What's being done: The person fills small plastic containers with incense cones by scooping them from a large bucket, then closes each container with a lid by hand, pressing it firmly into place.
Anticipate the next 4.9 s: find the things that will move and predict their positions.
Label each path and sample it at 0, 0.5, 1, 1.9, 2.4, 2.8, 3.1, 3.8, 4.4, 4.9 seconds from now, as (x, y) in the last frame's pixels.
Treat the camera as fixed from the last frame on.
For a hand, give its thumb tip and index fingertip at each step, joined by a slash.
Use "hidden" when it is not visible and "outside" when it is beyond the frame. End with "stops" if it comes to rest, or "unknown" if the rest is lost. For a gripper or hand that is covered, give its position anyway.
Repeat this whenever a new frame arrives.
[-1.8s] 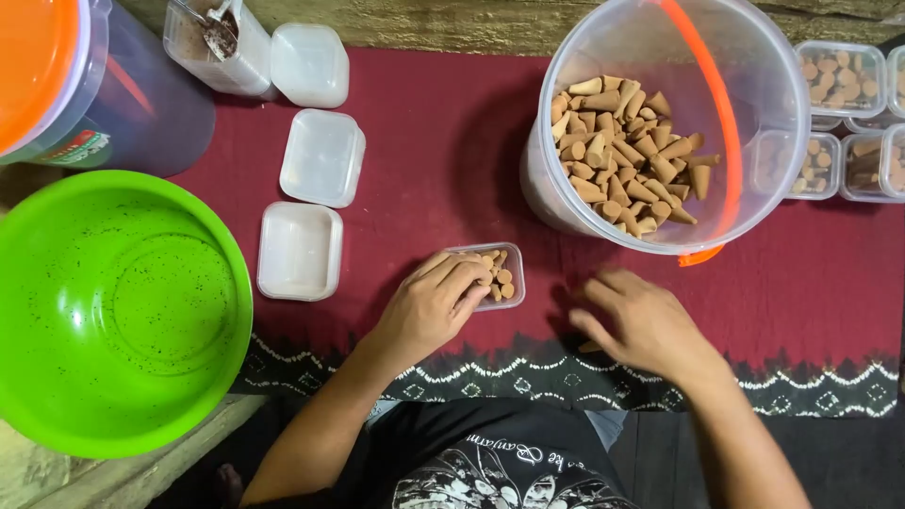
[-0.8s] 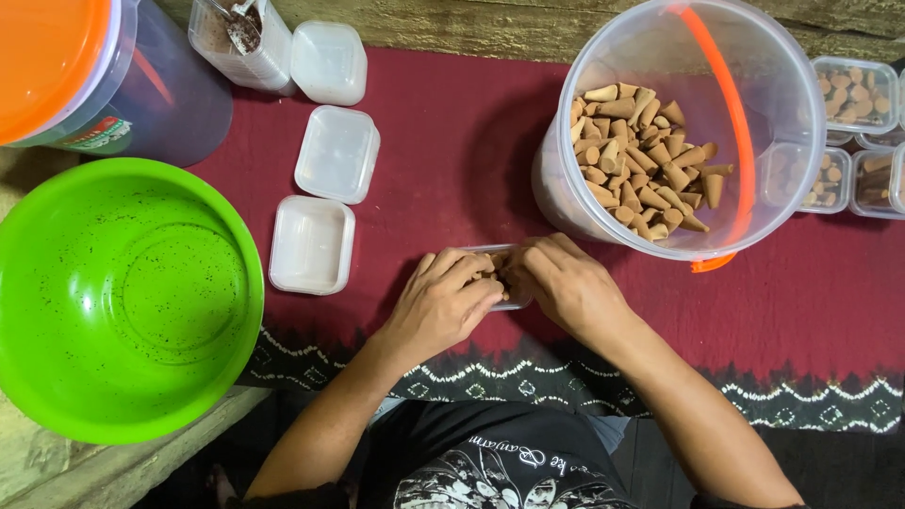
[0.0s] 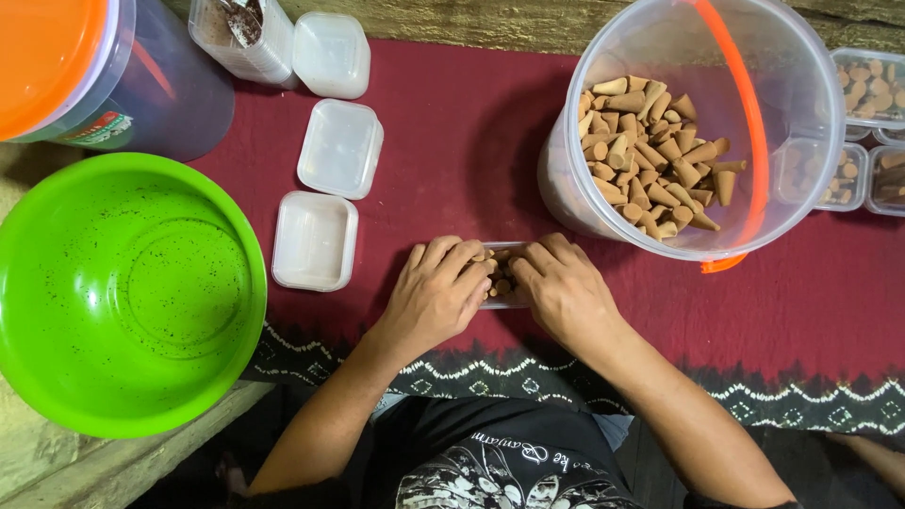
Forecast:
brown incense cone: hidden hidden hidden hidden hidden (627, 233) (505, 268) hidden hidden hidden
left hand: (489, 279)/(483, 271) (483, 281)/(491, 263) (482, 280)/(484, 268) (477, 277)/(483, 264) (475, 276)/(473, 270) (463, 283)/(474, 264) (470, 275)/(472, 268) (463, 271)/(470, 267) (426, 244)/(432, 238) (512, 210)/(504, 211)
right hand: (517, 266)/(519, 270) (628, 274)/(626, 282) (686, 107)/(688, 120) (719, 83)/(713, 93) (702, 113)/(706, 130) (626, 262)/(595, 221) (507, 269)/(513, 266) (505, 265)/(510, 273) (657, 257)/(678, 286) (637, 101)/(644, 97)

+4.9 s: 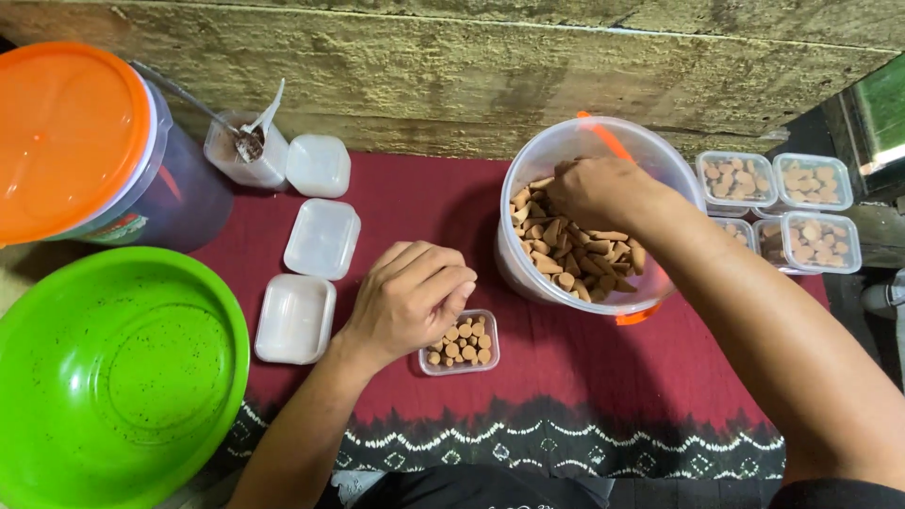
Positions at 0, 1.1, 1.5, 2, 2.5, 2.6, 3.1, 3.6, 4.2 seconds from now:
left hand: (469, 280)/(464, 281) (414, 354)/(424, 340) (428, 372)/(428, 350) (426, 368)/(431, 349) (412, 356)/(416, 340) (412, 351)/(415, 340) (419, 343)/(425, 332) (419, 340)/(426, 330) (413, 341)/(419, 332)
right hand: (567, 192)/(572, 190) (591, 236)/(594, 208) (450, 367)/(450, 359) (447, 360)/(449, 364) (624, 340)/(598, 304) (666, 259)/(657, 255) (614, 251)/(607, 233) (619, 209)/(606, 183) (593, 223)/(569, 212)

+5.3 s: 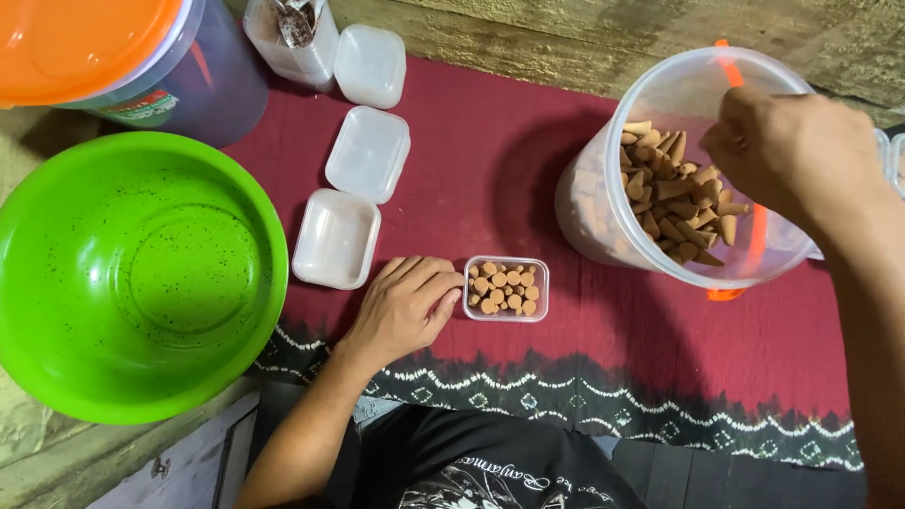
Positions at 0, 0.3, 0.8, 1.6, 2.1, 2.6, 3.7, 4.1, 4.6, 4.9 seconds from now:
left hand: (451, 293)/(459, 281) (476, 329)/(484, 261) (472, 324)/(487, 255) (476, 332)/(489, 268) (479, 326)/(490, 277) (500, 278)/(488, 283) (660, 149)/(648, 155) (663, 167)/(648, 163) (672, 176)/(663, 159) (692, 180)/(711, 151)
right hand: (731, 131)/(752, 137) (696, 254)/(686, 225) (485, 310)/(486, 302) (554, 293)/(543, 283) (547, 299)/(539, 273) (760, 299)/(748, 286) (816, 116)/(804, 88) (806, 118)/(801, 86) stops

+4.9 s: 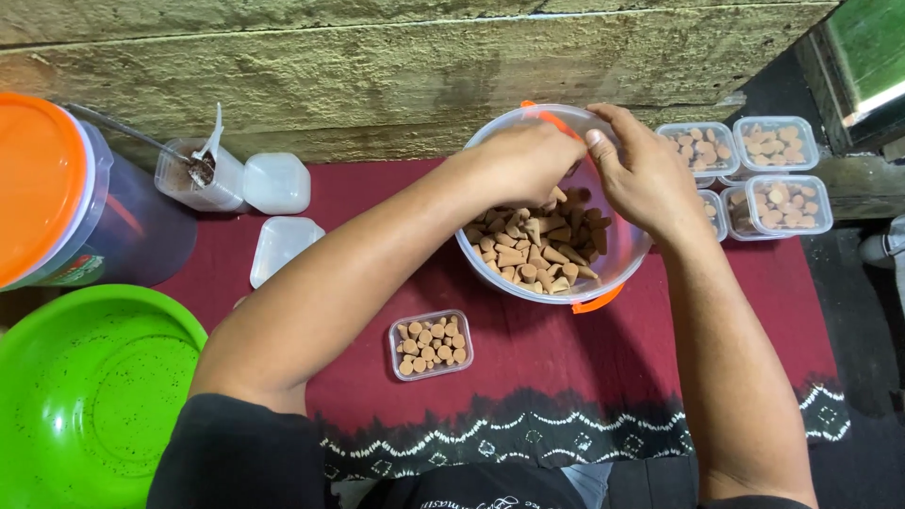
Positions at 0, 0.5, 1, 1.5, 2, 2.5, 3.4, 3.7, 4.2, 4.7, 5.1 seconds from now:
clear rectangular plastic lid: (286, 249) (286, 249) (286, 249) (286, 249) (286, 249) (286, 249) (286, 249) (286, 249) (287, 250) (323, 219) (382, 305)
clear bucket with orange handle, holding incense cones: (554, 204) (559, 200) (561, 190) (568, 190) stops
brown incense cone: (557, 194) (532, 184) (380, 328) hidden hidden hidden hidden hidden hidden hidden hidden
left hand: (549, 202)/(556, 175) (532, 177)/(541, 165) (381, 329)/(375, 322) (383, 348)/(383, 342) (393, 345)/(396, 326) (395, 349)/(393, 342) (263, 389)/(270, 376) (253, 402)/(263, 390) (268, 398)/(275, 390) (263, 380)/(276, 361) (295, 333)/(304, 293)
right hand: (596, 138)/(593, 113) (609, 121)/(603, 109) (603, 119)/(600, 100) (602, 129)/(601, 104) (598, 143)/(603, 104) (605, 139)/(607, 100) (305, 255)/(305, 234) (299, 222)/(308, 220) (299, 219)/(310, 221) (358, 225)/(363, 214) (417, 306)/(408, 305)

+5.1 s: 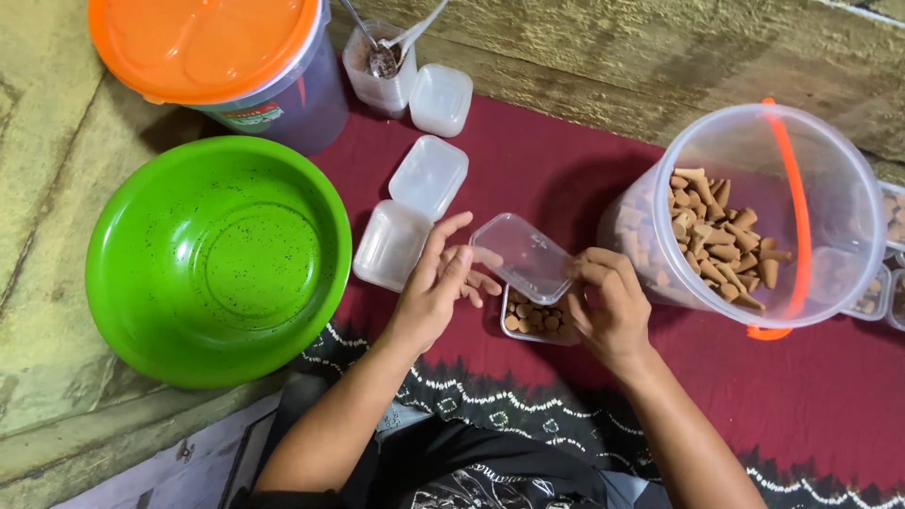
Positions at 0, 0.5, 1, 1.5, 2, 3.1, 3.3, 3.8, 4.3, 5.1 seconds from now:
small clear container of incense cones: (542, 312) (542, 312) (542, 312) (543, 314) (542, 316) (545, 315) (548, 283) (543, 265) (542, 281) (544, 291)
clear rectangular plastic lid: (525, 257) (543, 290) (546, 309) (545, 309) (545, 312) (547, 310) (551, 280) (544, 263) (544, 279) (546, 290)
left hand: (460, 251)/(468, 216) (515, 304)/(509, 241) (525, 304)/(530, 274) (524, 294)/(532, 270) (538, 321)/(541, 269) (529, 334)/(530, 258) (532, 314)/(528, 220) (540, 266)/(539, 228) (540, 271)/(544, 251) (533, 259)/(553, 268)
right hand: (573, 272)/(570, 268) (587, 303)/(605, 254) (585, 311)/(592, 283) (590, 301)/(590, 290) (588, 311)/(581, 275) (550, 342)/(588, 270) (558, 320)/(602, 245) (557, 275)/(577, 236) (563, 270)/(563, 255) (593, 268)/(569, 247)

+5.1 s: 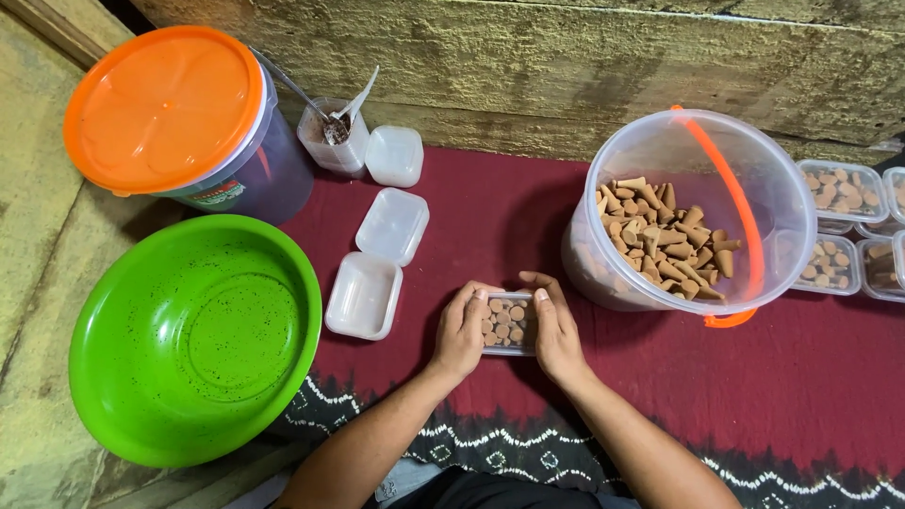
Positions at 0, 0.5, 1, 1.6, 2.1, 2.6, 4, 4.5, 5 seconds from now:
small clear container of incense cones: (508, 322) (503, 312) (511, 285) (516, 291) (513, 286) (508, 300) (489, 203) (490, 211) (489, 213)
clear rectangular plastic lid: (508, 321) (503, 311) (512, 282) (517, 288) (513, 285) (508, 299) (489, 184) (489, 193) (488, 195)
left hand: (482, 293)/(504, 298) (460, 288)/(483, 268) (507, 312)/(482, 247) (505, 313)/(489, 253) (479, 289)/(484, 257) (470, 280)/(484, 278) (488, 198)/(447, 160) (454, 207)/(456, 178) (456, 210)/(452, 179)
right hand: (539, 293)/(517, 276) (543, 294)/(515, 273) (519, 325)/(530, 251) (528, 320)/(532, 250) (551, 289)/(532, 256) (551, 282)/(520, 270) (502, 217)/(532, 157) (511, 227)/(536, 176) (505, 231)/(532, 176)

